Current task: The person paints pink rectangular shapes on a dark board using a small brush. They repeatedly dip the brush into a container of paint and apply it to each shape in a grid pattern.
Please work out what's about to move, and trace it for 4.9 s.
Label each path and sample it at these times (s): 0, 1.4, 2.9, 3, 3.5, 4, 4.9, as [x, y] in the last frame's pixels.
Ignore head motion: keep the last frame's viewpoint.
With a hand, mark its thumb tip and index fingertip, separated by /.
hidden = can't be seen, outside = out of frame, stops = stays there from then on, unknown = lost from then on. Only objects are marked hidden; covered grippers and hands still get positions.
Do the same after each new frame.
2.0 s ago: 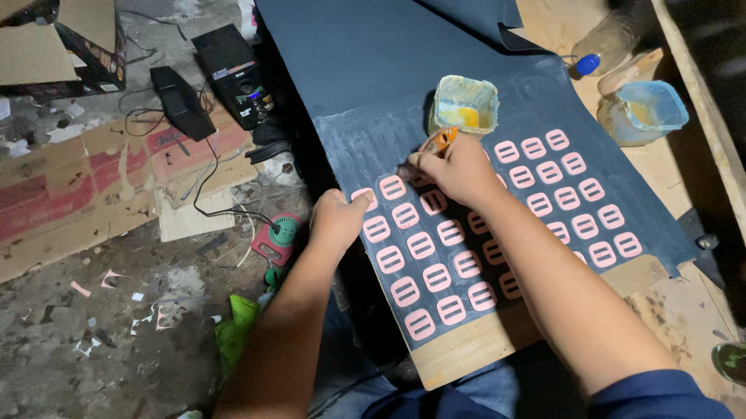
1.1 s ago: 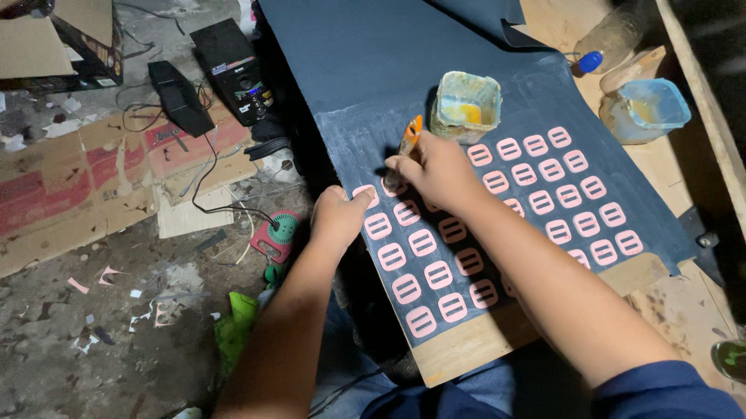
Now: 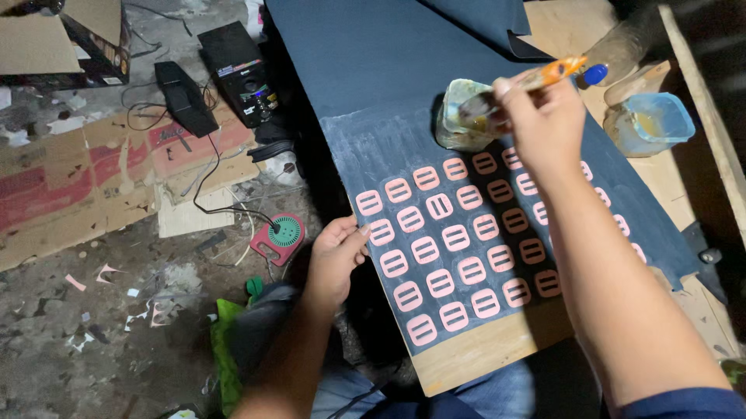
small brush with orange handle: [521, 86] [378, 162] [344, 167] [344, 164] [369, 165] [363, 185] [405, 193]
left hand: [371, 220]/[374, 210] [353, 182]/[356, 182] [343, 180]/[352, 184] [339, 180]/[352, 182] [342, 180]/[353, 181] [341, 184]/[355, 181] [357, 181]/[360, 183]
right hand: [499, 79]/[506, 82] [365, 175]/[383, 170] [331, 177]/[350, 163] [331, 175]/[351, 162] [358, 184]/[365, 174] [359, 204]/[352, 188] [396, 208]/[403, 204]

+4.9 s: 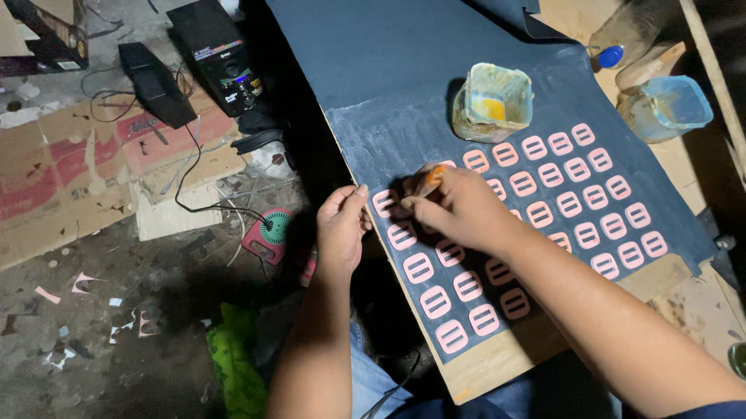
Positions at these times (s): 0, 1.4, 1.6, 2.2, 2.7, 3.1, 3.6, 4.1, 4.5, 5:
small brush with orange handle: [421, 189] [445, 168] [447, 191] [430, 194] [424, 189] [409, 159] [421, 141] [545, 59] [497, 73] [492, 103]
right hand: [412, 205]/[418, 200] [425, 173]/[436, 179] [421, 189]/[436, 198] [408, 192]/[430, 208] [398, 191]/[410, 193] [386, 171]/[407, 172] [397, 143]/[419, 151] [519, 54]/[533, 45] [464, 79]/[474, 68] [492, 81]/[479, 99]

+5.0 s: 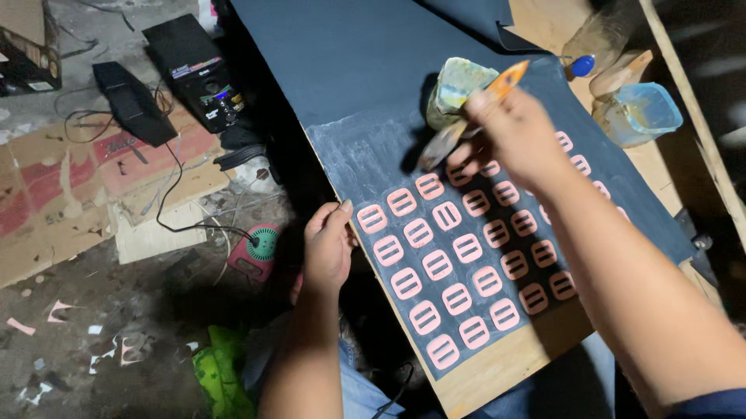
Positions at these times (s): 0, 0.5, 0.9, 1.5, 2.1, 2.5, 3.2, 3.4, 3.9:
small brush with orange handle: [471, 115] [390, 190] [385, 184] [380, 172] [360, 156] [339, 176] [411, 172] [416, 185] [399, 215]
left hand: [348, 192]/[352, 198] [351, 193]/[354, 199] [350, 192]/[353, 199] [350, 193]/[352, 199] [345, 194]/[351, 201] [333, 192]/[347, 195] [338, 188]/[358, 192] stops
right hand: [470, 95]/[458, 112] [378, 207]/[389, 196] [373, 202]/[387, 189] [360, 180]/[376, 176] [346, 174]/[355, 160] [329, 196]/[349, 175] [394, 184]/[411, 177] [399, 192]/[413, 189] [377, 218]/[390, 218]

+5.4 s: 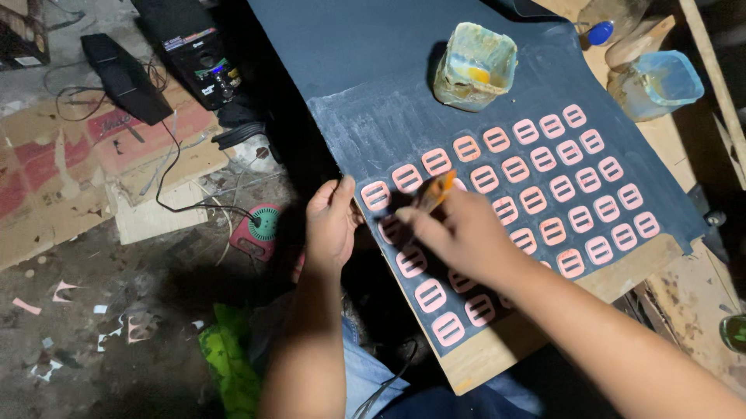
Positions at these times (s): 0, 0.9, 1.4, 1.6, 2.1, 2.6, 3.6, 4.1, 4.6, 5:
small brush with orange handle: [427, 204] [525, 75] [477, 49] [507, 28] [425, 183] [404, 187] [366, 177] [408, 203] [431, 202] [400, 188]
left hand: [349, 170]/[357, 176] [400, 261]/[391, 261] [391, 269]/[381, 272] [393, 265]/[382, 267] [398, 253]/[386, 256] stops
right hand: [404, 219]/[417, 212] [504, 65]/[505, 60] [446, 59]/[454, 44] [477, 11]/[486, 3] [404, 196]/[407, 192] [380, 197]/[392, 188] [344, 194]/[361, 171] [399, 221]/[410, 206] [411, 201]/[420, 206] [385, 201]/[401, 190]

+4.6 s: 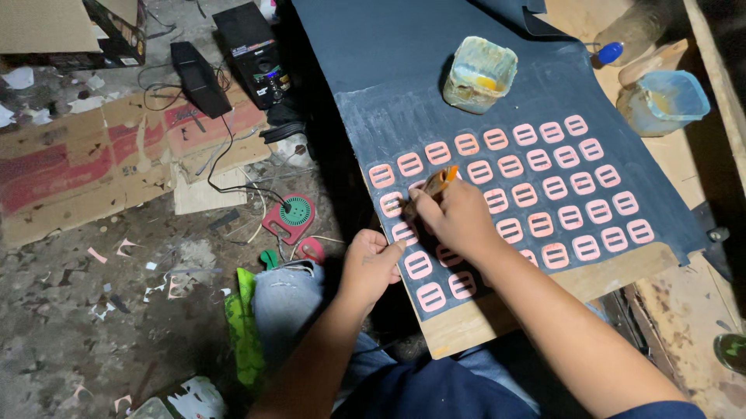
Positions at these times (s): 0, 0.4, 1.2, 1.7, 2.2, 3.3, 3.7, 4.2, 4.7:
small brush with orange handle: [431, 190] [406, 176] [399, 182] [423, 176] [412, 195] [428, 170] [404, 165] [398, 169] [372, 157]
right hand: [413, 187]/[422, 194] [391, 186]/[408, 179] [380, 188]/[397, 181] [407, 183]/[405, 176] [407, 210]/[394, 203] [411, 182]/[424, 169] [385, 182]/[397, 171] [391, 187]/[392, 172] [356, 175]/[375, 160]

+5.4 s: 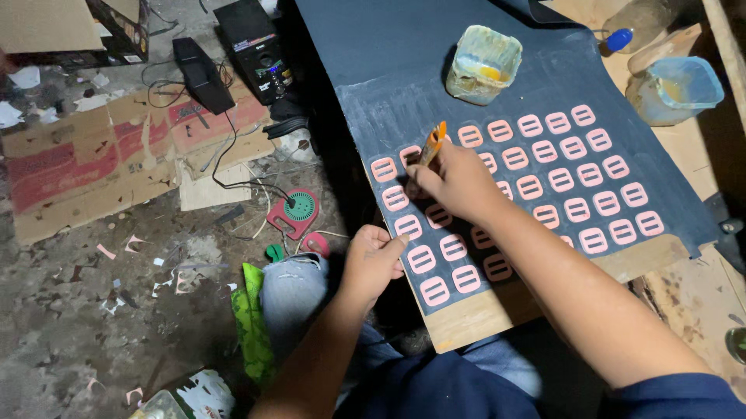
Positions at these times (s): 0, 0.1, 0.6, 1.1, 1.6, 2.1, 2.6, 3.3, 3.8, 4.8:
small brush with orange handle: [427, 157] [430, 171] [441, 192] [549, 117] [499, 46] [572, 42] [441, 199] [399, 203] [424, 188] [380, 223]
left hand: [405, 237]/[394, 239] [405, 236]/[394, 239] [403, 234]/[391, 238] [403, 241]/[391, 228] [401, 248]/[401, 236] [419, 259]/[397, 233] [417, 251]/[418, 255] [420, 250]/[417, 255] [421, 247]/[423, 255] [419, 256]/[420, 254]
right hand: [410, 170]/[426, 167] [414, 184]/[431, 178] [426, 205]/[436, 205] [528, 121]/[523, 121] [470, 44]/[486, 33] [556, 17]/[546, 26] [427, 204]/[431, 207] [391, 220]/[403, 207] [407, 199]/[430, 189] [386, 235]/[385, 218]

